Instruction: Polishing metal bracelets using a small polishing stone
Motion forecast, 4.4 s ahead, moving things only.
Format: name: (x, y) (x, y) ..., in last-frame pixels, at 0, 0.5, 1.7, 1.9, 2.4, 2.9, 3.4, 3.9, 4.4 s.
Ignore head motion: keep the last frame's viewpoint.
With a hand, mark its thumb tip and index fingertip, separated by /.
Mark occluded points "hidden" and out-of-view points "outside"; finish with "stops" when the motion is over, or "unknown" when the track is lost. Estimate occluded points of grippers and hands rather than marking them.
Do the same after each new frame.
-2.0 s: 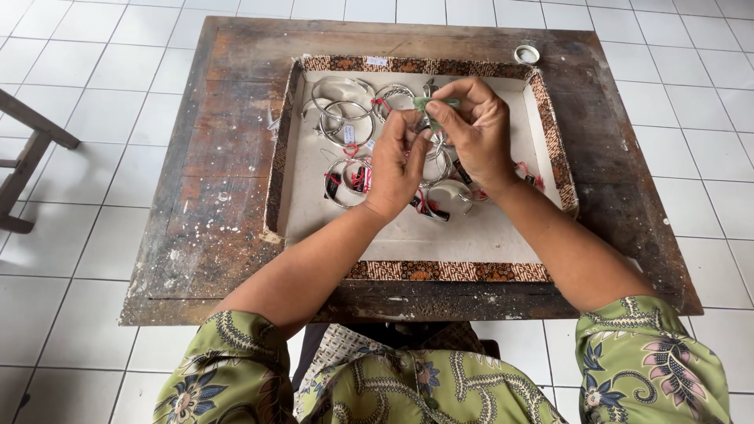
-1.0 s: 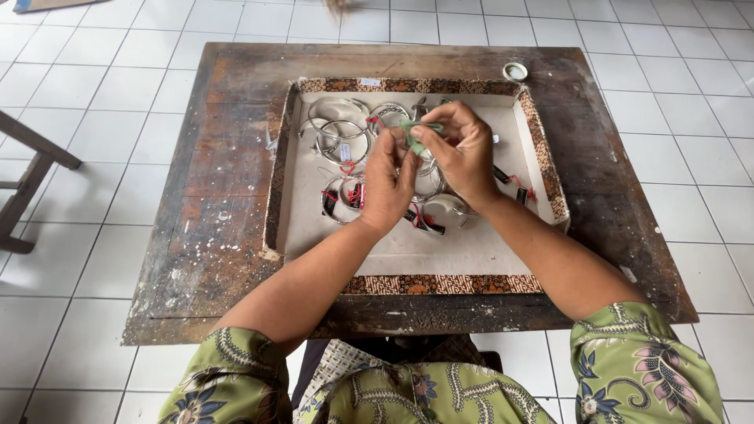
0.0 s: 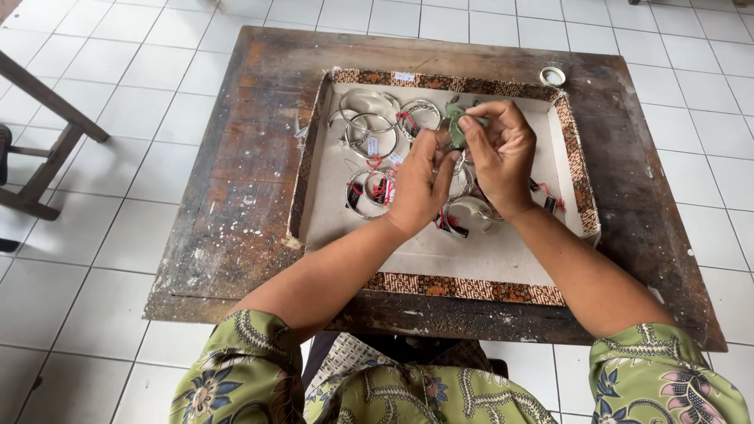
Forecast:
small green polishing piece: (458, 122) (455, 122) (481, 96) (457, 115) (452, 120) (453, 110) (458, 112) (433, 131) (439, 122)
shiny silver cuff bracelet: (447, 133) (451, 115) (463, 110) (451, 104) (448, 113) (445, 127) (446, 131) (437, 133) (441, 138)
left hand: (453, 150)/(449, 147) (449, 140)/(449, 134) (454, 138)/(469, 119) (445, 129)/(444, 113) (446, 134)/(446, 117) (449, 140)/(449, 131) (447, 141)/(447, 136) (441, 139)/(442, 135) (445, 142)/(445, 141)
right hand: (463, 122)/(468, 118) (462, 120)/(467, 118) (483, 96)/(493, 91) (463, 114)/(471, 113) (456, 115)/(461, 113) (455, 118)/(462, 114) (449, 126)/(447, 127) (444, 136)/(435, 130) (453, 134)/(438, 129)

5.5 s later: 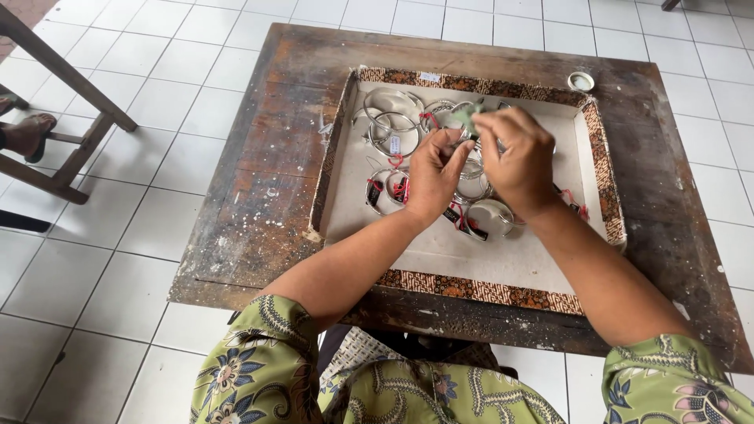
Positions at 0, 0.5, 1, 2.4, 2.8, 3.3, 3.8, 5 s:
right hand: (479, 128)/(472, 128) (476, 131)/(464, 133) (467, 137)/(458, 137) (468, 136)/(460, 134) (468, 137)/(459, 134) (464, 143)/(457, 140) (472, 134)/(473, 127) (483, 118)/(478, 119)

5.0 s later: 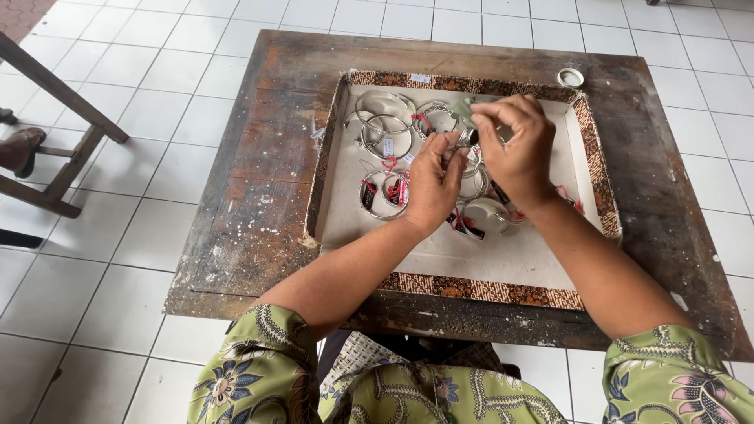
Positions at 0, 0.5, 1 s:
shiny silver cuff bracelet: (464, 137) (456, 134) (452, 119)
left hand: (461, 147)/(462, 142) (455, 147)/(457, 141) (459, 137)/(457, 127)

